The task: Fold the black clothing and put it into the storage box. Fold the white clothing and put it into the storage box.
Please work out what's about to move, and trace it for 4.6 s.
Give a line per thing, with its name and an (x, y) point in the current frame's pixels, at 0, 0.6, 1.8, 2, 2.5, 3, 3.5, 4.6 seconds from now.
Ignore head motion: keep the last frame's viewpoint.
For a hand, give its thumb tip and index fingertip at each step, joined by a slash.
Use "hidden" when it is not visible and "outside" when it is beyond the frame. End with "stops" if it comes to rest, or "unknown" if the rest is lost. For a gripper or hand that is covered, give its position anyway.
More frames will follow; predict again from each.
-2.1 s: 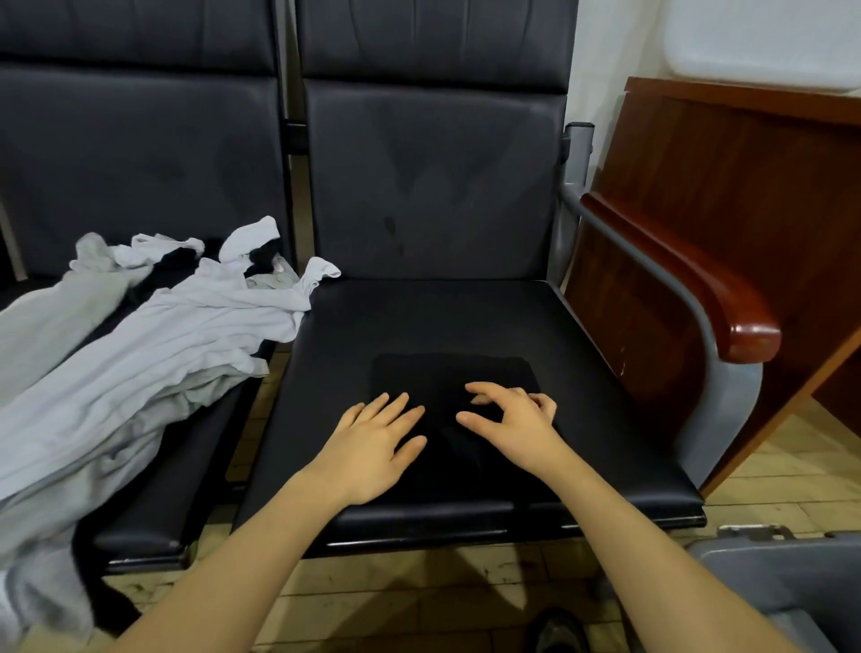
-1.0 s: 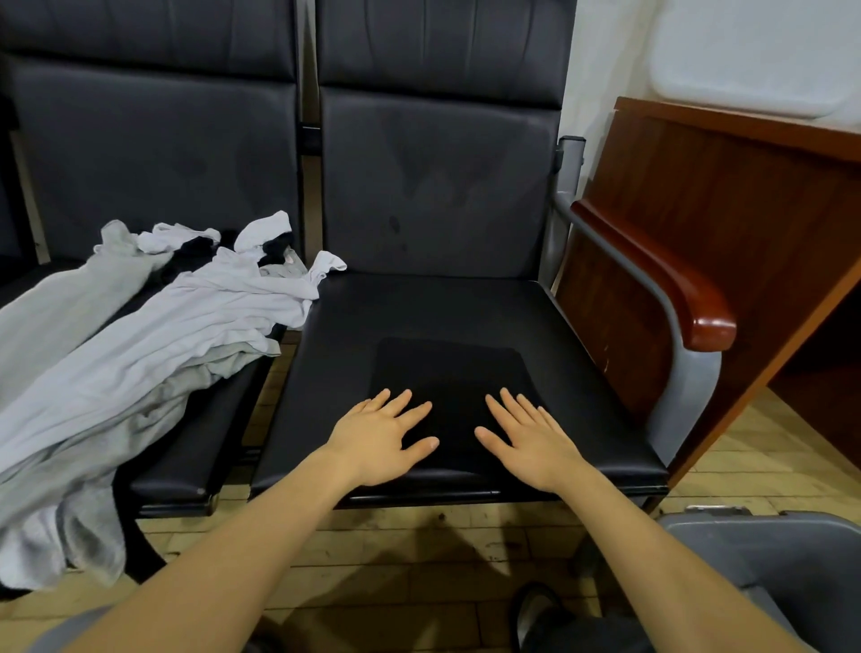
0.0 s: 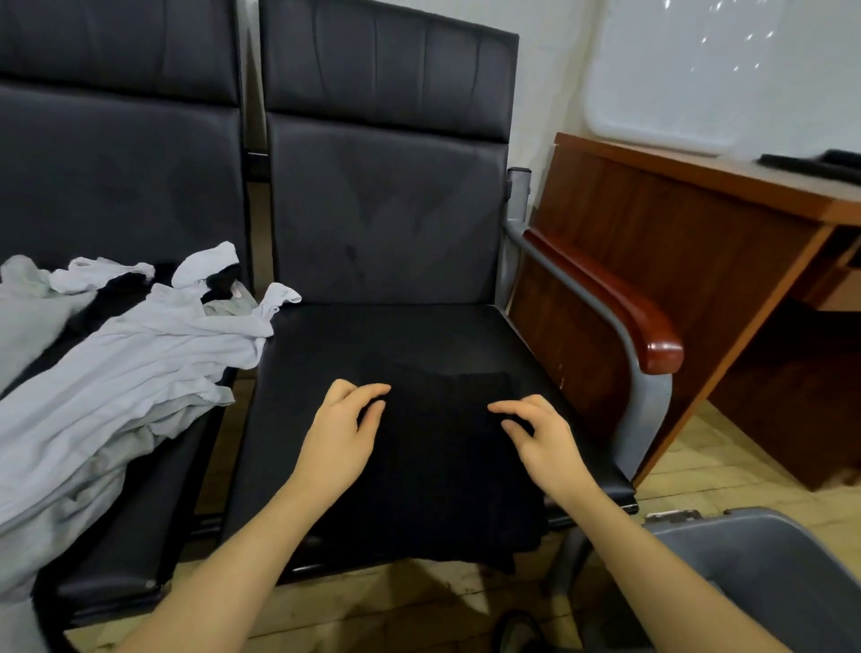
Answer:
black folded garment: (441, 464) (676, 440) outside outside outside hidden hidden hidden
white tank top: (121, 384) (121, 384) (121, 384) (121, 384) (121, 384) (121, 384) (97, 382) (68, 417)
left hand: (380, 400)/(388, 380) (623, 344)/(629, 319) outside outside (819, 543)/(817, 513) (477, 396)/(476, 364) (83, 431)/(88, 409) outside
right hand: (506, 421)/(489, 406) (775, 405)/(754, 378) outside outside outside/(860, 568) (534, 384)/(525, 367) (191, 375)/(181, 375) (89, 359)/(79, 367)

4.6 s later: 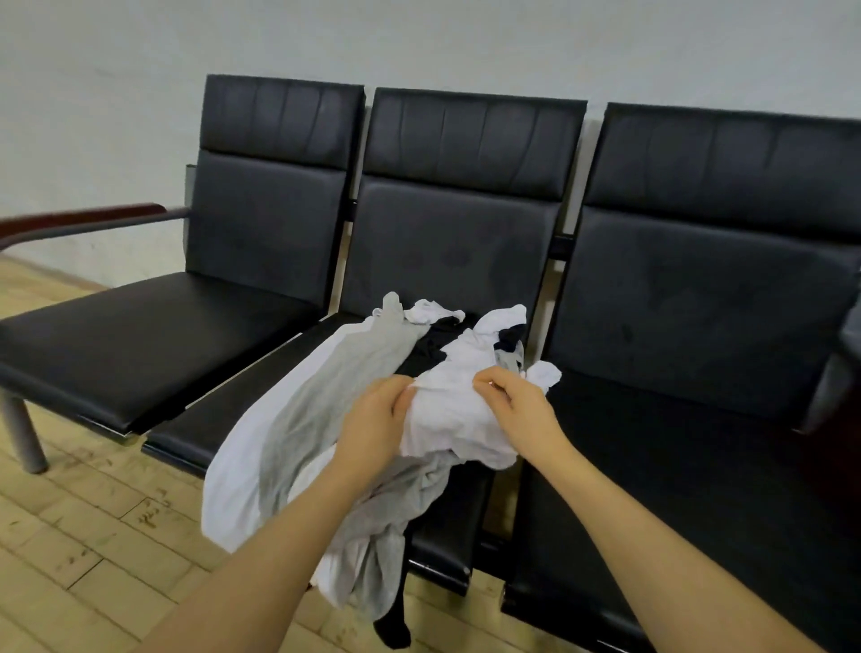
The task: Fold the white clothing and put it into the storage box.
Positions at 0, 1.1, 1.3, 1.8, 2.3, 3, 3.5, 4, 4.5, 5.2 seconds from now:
white tank top: (441, 417) outside outside (739, 575) (750, 619) (724, 551) (744, 566) (732, 556) (741, 560) (749, 558)
left hand: (410, 388)/(417, 389) outside outside (672, 454)/(660, 436) (702, 589)/(706, 550) (685, 520)/(684, 491) (688, 562)/(685, 527) (663, 539)/(646, 538) (701, 538)/(692, 518) (667, 463)/(674, 457)
right hand: (477, 384)/(469, 388) outside outside (766, 486)/(753, 468) (742, 608)/(730, 561) (721, 512)/(721, 487) (727, 583)/(758, 564) (779, 555)/(778, 562) (817, 556)/(810, 561) (771, 566)/(766, 559)

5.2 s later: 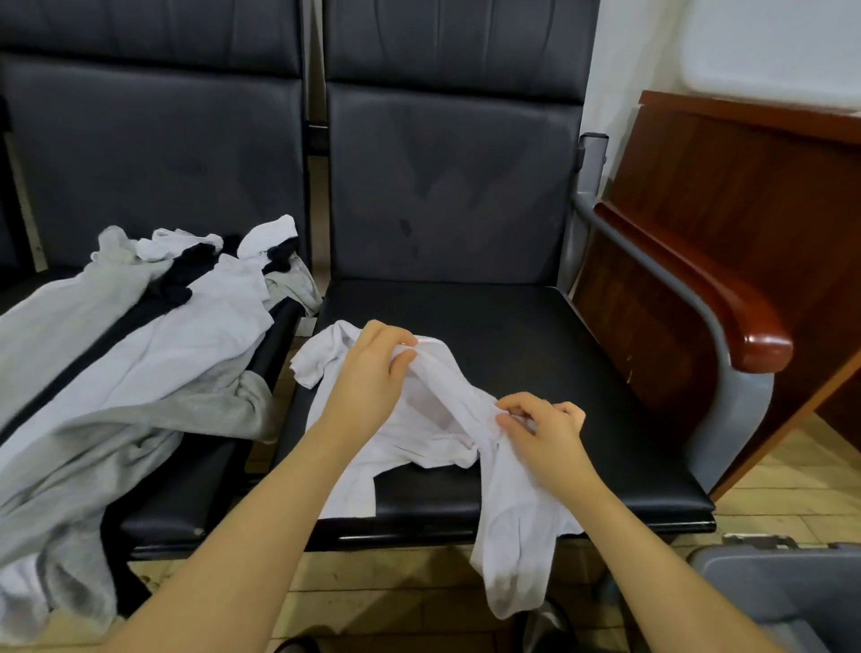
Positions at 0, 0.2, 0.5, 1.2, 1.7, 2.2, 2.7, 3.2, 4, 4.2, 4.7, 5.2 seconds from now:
white tank top: (444, 417) (446, 412) (440, 417) (424, 466) (430, 491) (439, 468) (450, 483) (448, 462) (420, 453) (413, 452) (402, 442) (418, 445)
left hand: (402, 348)/(410, 340) (385, 337)/(395, 332) (375, 342)/(370, 341) (378, 366)/(399, 355) (476, 422)/(475, 419) (430, 361)/(436, 350) (503, 409)/(503, 382) (452, 364)/(453, 374) (520, 447)/(512, 442) (500, 431)/(496, 430) (477, 442)/(470, 447) (553, 470)/(529, 408)
right hand: (500, 411)/(494, 407) (514, 379)/(504, 372) (521, 362)/(510, 354) (476, 449)/(491, 416) (474, 450)/(496, 426) (505, 419)/(514, 407) (515, 389)/(525, 384) (508, 409)/(523, 376) (545, 421)/(535, 415) (532, 445)/(538, 418) (533, 434)/(528, 428) (556, 388)/(547, 385)

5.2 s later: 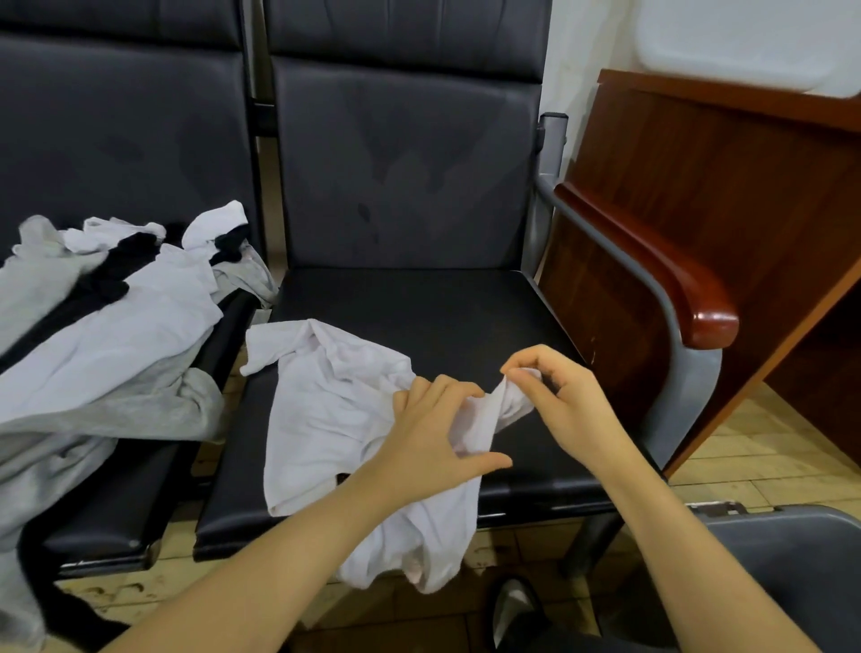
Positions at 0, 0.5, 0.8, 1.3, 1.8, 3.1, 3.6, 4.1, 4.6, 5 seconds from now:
white tank top: (370, 438) (383, 440) (405, 458) (392, 457) (401, 478) (383, 364) (408, 379) (369, 419) (369, 411) (370, 430)
left hand: (508, 456)/(485, 394) (474, 377)/(475, 371) (448, 357)/(451, 361) (433, 363)/(441, 360) (400, 385)/(426, 375) outside outside (273, 167)/(251, 162) (186, 169)/(170, 189) (137, 150)/(152, 180)
right hand: (510, 373)/(500, 370) (509, 363)/(496, 362) (476, 375)/(480, 358) (482, 353)/(479, 345) (492, 350)/(480, 340) outside outside (734, 98)/(696, 83) (667, 208)/(663, 190) (725, 170)/(718, 180)

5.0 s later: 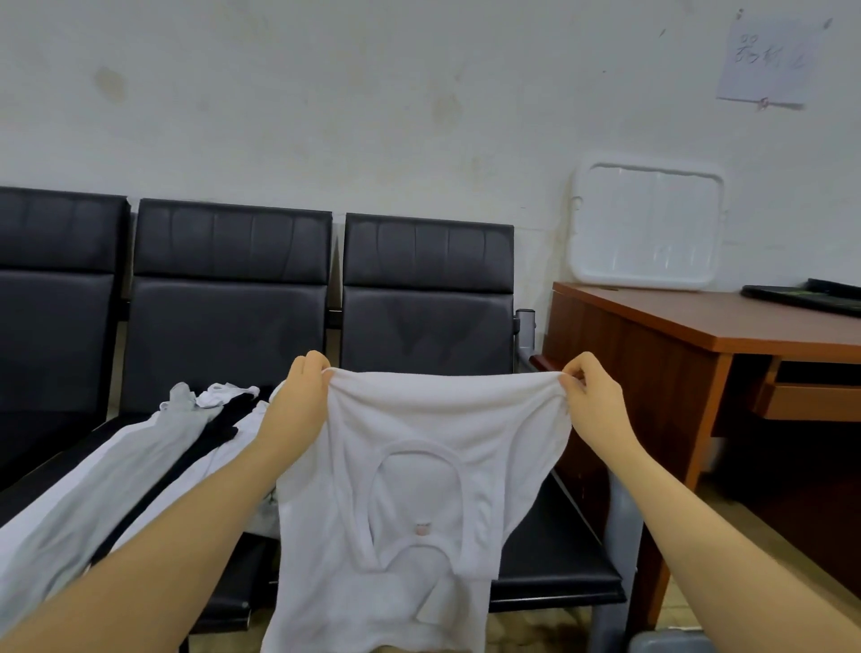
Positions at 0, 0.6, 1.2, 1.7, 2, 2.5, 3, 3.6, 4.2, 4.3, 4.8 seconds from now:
white tank top: (410, 498) (447, 520) (428, 573) (413, 564) (413, 586) (417, 565) (421, 497) (421, 508) (428, 537) (423, 540) (421, 529)
left hand: (322, 370)/(323, 380) (318, 362)/(317, 370) (327, 438)/(326, 442) (334, 482)/(332, 489) (333, 498)/(340, 497) (349, 484)/(348, 488) (363, 399)/(364, 399) (359, 411)/(357, 414) (339, 480)/(331, 509) (339, 497)/(331, 535) (382, 538)/(367, 507)
right hand: (564, 373)/(560, 378) (583, 355)/(584, 353) (542, 425)/(539, 425) (495, 478)/(492, 483) (489, 495)/(480, 497) (474, 476)/(470, 478) (469, 401)/(465, 401) (480, 416)/(477, 416) (508, 487)/(505, 495) (512, 498)/(510, 506) (468, 537)/(472, 507)

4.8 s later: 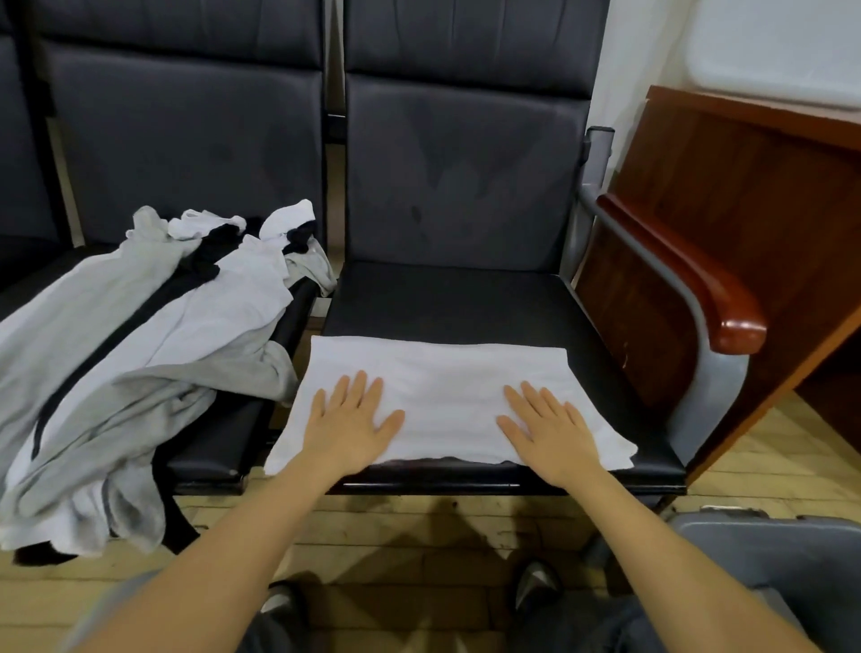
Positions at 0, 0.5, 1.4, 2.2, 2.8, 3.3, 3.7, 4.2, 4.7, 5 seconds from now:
white tank top: (444, 401) (438, 393) (409, 395) (484, 408) (464, 385) (464, 385) (459, 384) (471, 382) (464, 384) (466, 413)
left hand: (397, 409)/(378, 371) (343, 358)/(329, 325) (356, 312)/(364, 279) (510, 343)/(513, 317) (439, 369)/(446, 345) (429, 387)/(433, 354) (429, 401)/(427, 364) (476, 419)/(479, 383) (452, 412)/(451, 378) (436, 383)/(433, 366)
right hand: (503, 415)/(508, 380) (464, 379)/(464, 354) (414, 382)/(409, 363) (541, 378)/(535, 368) (489, 365)/(492, 349) (458, 357)/(453, 350) (449, 371)/(448, 368) (528, 360)/(530, 385) (484, 409)/(493, 378) (507, 388)/(503, 397)

